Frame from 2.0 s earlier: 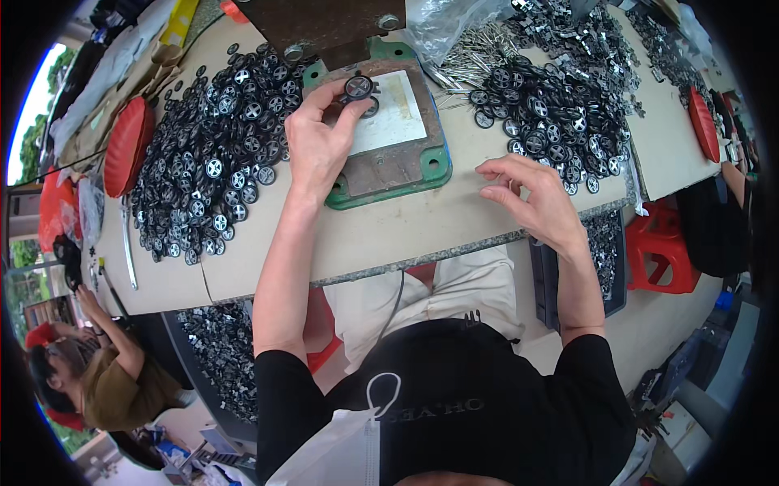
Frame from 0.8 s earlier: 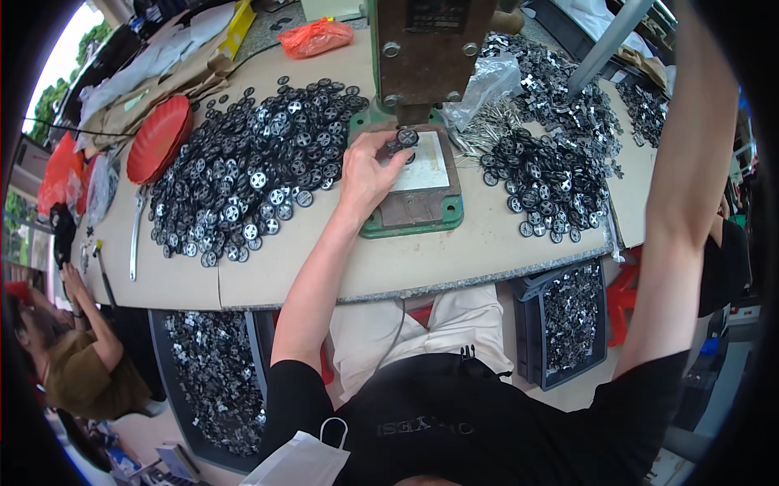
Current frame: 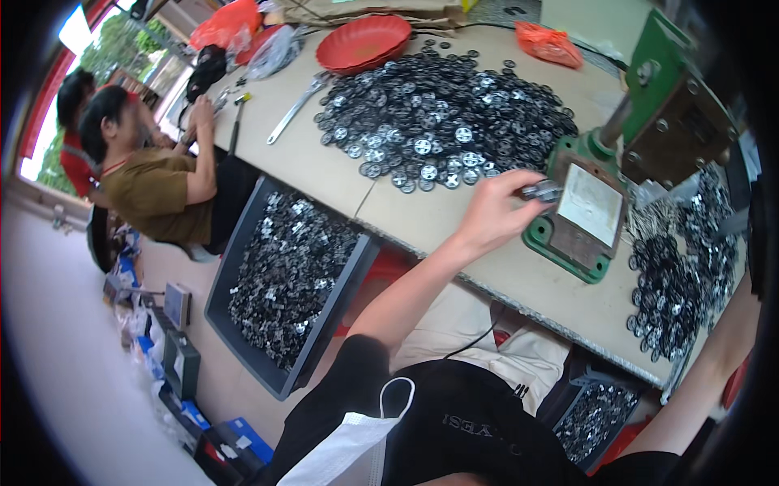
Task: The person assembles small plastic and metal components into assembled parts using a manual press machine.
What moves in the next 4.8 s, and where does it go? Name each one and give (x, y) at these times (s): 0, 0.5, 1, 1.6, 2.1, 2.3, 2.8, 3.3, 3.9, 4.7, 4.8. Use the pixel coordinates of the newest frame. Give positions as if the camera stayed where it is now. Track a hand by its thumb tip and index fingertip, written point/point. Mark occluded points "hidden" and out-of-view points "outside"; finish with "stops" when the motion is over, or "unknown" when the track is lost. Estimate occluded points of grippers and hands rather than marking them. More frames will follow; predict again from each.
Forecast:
black and silver toy wheel: hidden hidden (470, 176) (465, 183) (512, 230) (549, 275) (562, 277) (565, 281) (565, 284) (559, 284) (558, 283)
thin metal axle: hidden hidden hidden hidden hidden (625, 228) (617, 243) (579, 278) (575, 286) (569, 285) (567, 284)
left hand: (539, 204)/(541, 184) (373, 212)/(359, 194) (472, 184)/(465, 165) (470, 190)/(459, 175) (510, 233)/(517, 215) (543, 270)/(556, 259) (554, 270)/(569, 264) (559, 274)/(573, 267) (559, 280)/(573, 270) (554, 279)/(566, 269) (553, 279)/(566, 269)

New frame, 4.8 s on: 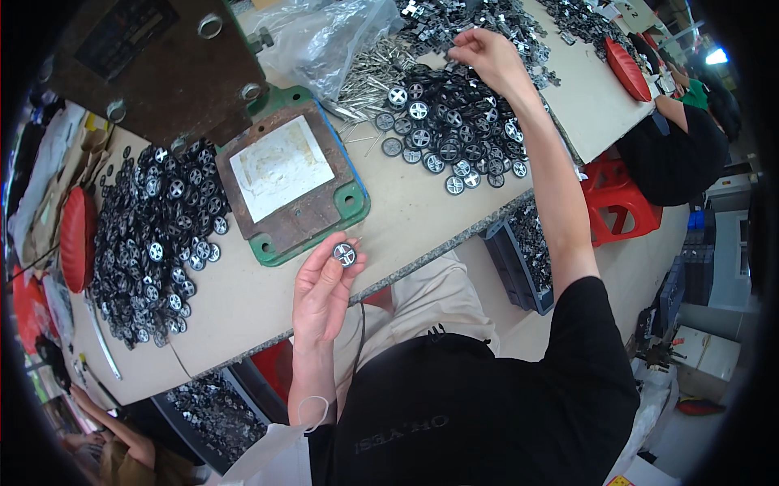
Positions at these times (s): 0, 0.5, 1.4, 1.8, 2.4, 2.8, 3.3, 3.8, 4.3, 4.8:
black and silver toy wheel: (344, 254) (355, 251) (355, 251) (356, 255) (363, 248) (362, 250) (357, 243) (349, 246) (347, 246) (354, 246)
thin metal axle: (354, 243) (369, 239) (373, 235) (375, 238) (373, 240) (377, 238) (383, 225) stops
small gray gearbox: (452, 53) (392, 208) (388, 210) (389, 212) (374, 229) (376, 229) (368, 232) stops
black and silver toy wheel: hidden hidden hidden hidden hidden hidden (431, 165) (427, 165) (398, 206) (391, 219)
left hand: (334, 260)/(339, 232) (345, 257)/(350, 230) (357, 259)/(352, 232) (354, 263)/(349, 234) (364, 257)/(354, 231) (367, 258)/(352, 233) (354, 250)/(352, 223) (342, 250)/(348, 224) (341, 250)/(347, 224) (348, 249)/(354, 222)
right hand: (454, 55)/(458, 47) (407, 216)/(397, 189) (400, 220)/(391, 189) (399, 221)/(389, 194) (392, 234)/(380, 211) (387, 236)/(383, 201) (385, 235)/(383, 200) (439, 169)/(434, 152) (410, 219)/(397, 193) (402, 231)/(378, 206)

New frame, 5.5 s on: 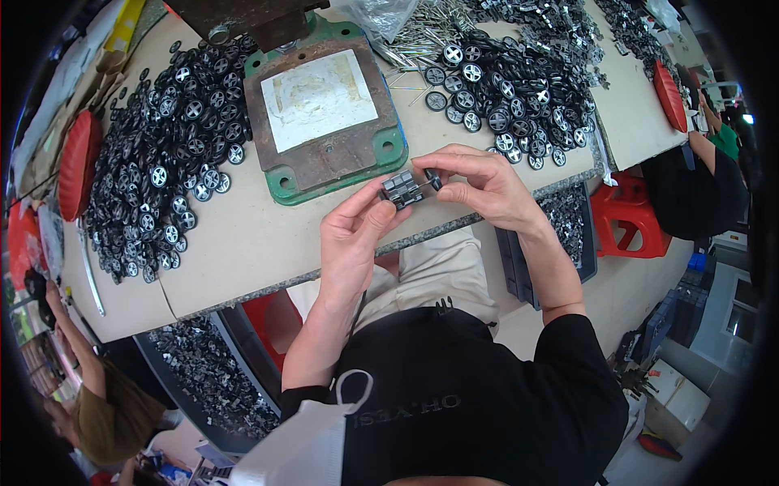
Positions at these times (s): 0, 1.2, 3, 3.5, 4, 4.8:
black and silver toy wheel: (387, 200) (310, 92) (331, 80) (245, 227) (269, 238) hidden
small gray gearbox: (403, 190) (297, 85) (320, 71) (231, 210) (250, 220) hidden
black and silver toy wheel: (433, 180) (301, 72) (326, 61) (200, 214) (224, 230) hidden
left hand: (386, 203)/(390, 175) (303, 91)/(293, 80) (299, 94)/(291, 83) (223, 224)/(227, 195) (249, 244)/(228, 210) (197, 222)/(182, 211)
right hand: (435, 192)/(416, 165) (422, 173)/(415, 144) unknown

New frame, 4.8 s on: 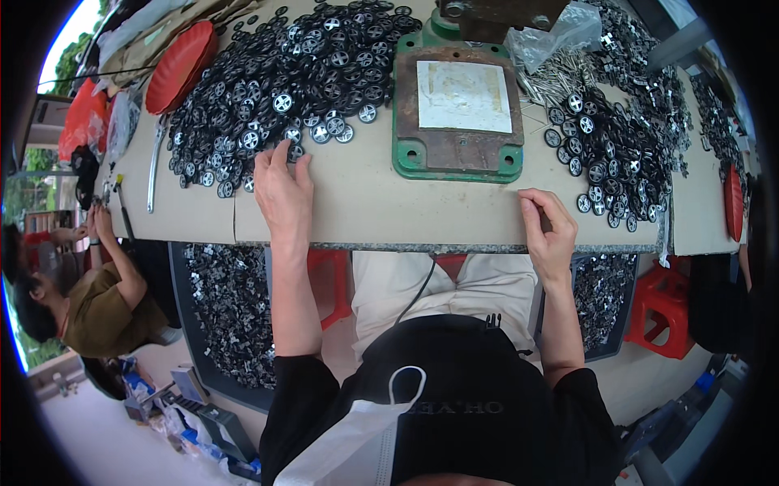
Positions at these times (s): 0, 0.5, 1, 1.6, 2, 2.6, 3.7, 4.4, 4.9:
black and silver toy wheel: (293, 152) (320, 156) (337, 159) (460, 197) (463, 196) (474, 197) (464, 196) (478, 199) (480, 200)
thin metal axle: hidden hidden hidden (542, 129) (525, 149) (495, 185) (478, 193) (501, 193) (502, 192)
small gray gearbox: hidden hidden hidden hidden hidden hidden (615, 74) (529, 175) (528, 176)
left hand: (302, 158)/(290, 143) (337, 168)/(321, 141) (350, 176)/(339, 151) (454, 205)/(464, 177) (453, 201)/(466, 175) (462, 197)/(477, 174) (452, 195)/(467, 176) (473, 203)/(479, 180) (479, 206)/(480, 183)
right hand: (528, 201)/(526, 194) (527, 202)/(525, 195) (567, 168)/(570, 156) (553, 147)/(553, 136) (540, 113)/(536, 105) (505, 185)/(502, 175) (614, 75)/(626, 73) (544, 186)/(536, 164) (532, 191)/(532, 170)

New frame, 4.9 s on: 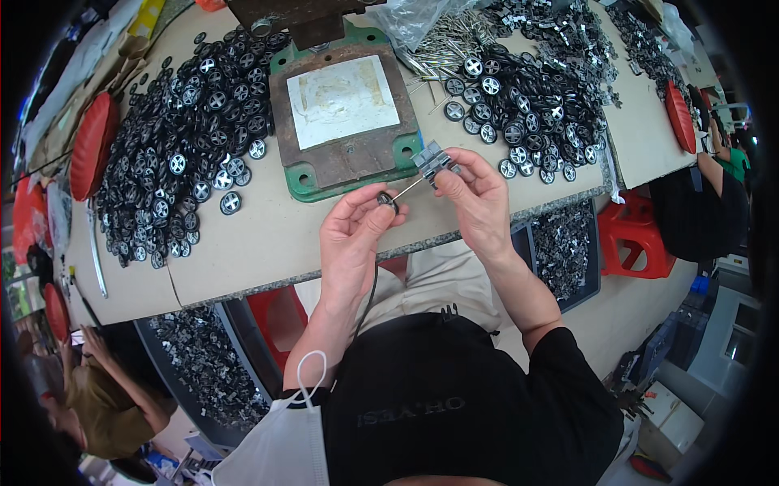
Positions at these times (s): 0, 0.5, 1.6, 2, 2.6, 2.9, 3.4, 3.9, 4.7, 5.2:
small gray gearbox: (432, 162) (426, 169) (430, 178) (413, 167) (411, 171) (410, 169) (416, 175) (405, 190) (404, 187) (400, 185)
black and silver toy wheel: hidden hidden hidden (475, 128) (484, 155) (449, 174) (477, 176) (449, 164) (424, 173) (424, 170)
left hand: (387, 210)/(384, 184) (385, 210)/(383, 185) (402, 197)/(404, 170) (394, 182)/(402, 156) (391, 184)/(401, 162) (388, 185)/(401, 161) (390, 189)/(399, 163) (379, 203)/(389, 181) (395, 209)/(388, 180) (393, 209)/(383, 180)
right hand: (440, 176)/(436, 154) (429, 187)/(424, 162) (437, 187)/(432, 157) (488, 132)/(478, 106) (484, 153)/(478, 143) (463, 176)/(457, 168) (472, 183)/(468, 167) (453, 160)/(436, 152) (433, 177)/(415, 153) (434, 182)/(420, 147)

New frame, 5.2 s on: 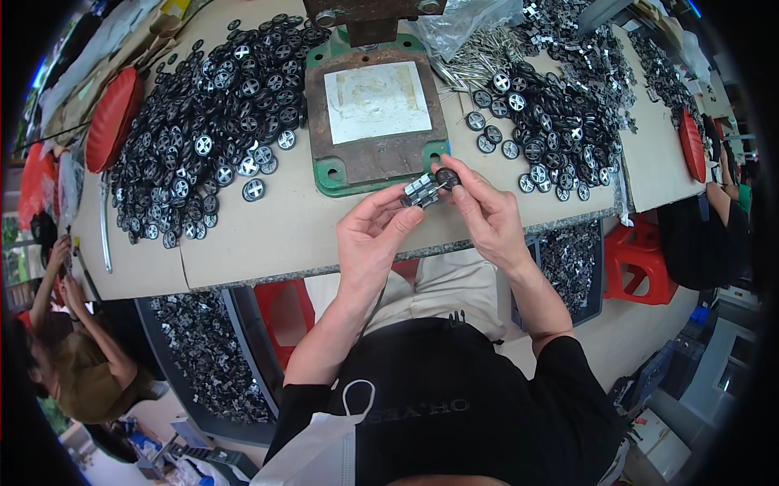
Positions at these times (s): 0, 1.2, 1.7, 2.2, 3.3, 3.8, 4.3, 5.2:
black and silver toy wheel: (407, 202) hidden hidden (372, 98) (423, 67) (364, 101) (172, 306) hidden
small gray gearbox: (422, 191) (447, 184) (413, 191) (362, 88) (417, 56) (354, 91) (172, 299) hidden
black and silver toy wheel: (447, 179) (473, 175) (424, 187) (368, 77) (426, 50) (361, 81) (174, 294) hidden
left hand: (414, 214)/(406, 184) (424, 210)/(428, 184) (408, 204)/(409, 174) (368, 95)/(357, 81) (380, 76)/(364, 58) (363, 91)/(345, 73) (184, 299)/(166, 293) (263, 206)/(246, 185)
right hand: (455, 191)/(445, 156) (466, 190)/(465, 181) (451, 203)/(445, 178) (476, 205)/(476, 184) unknown

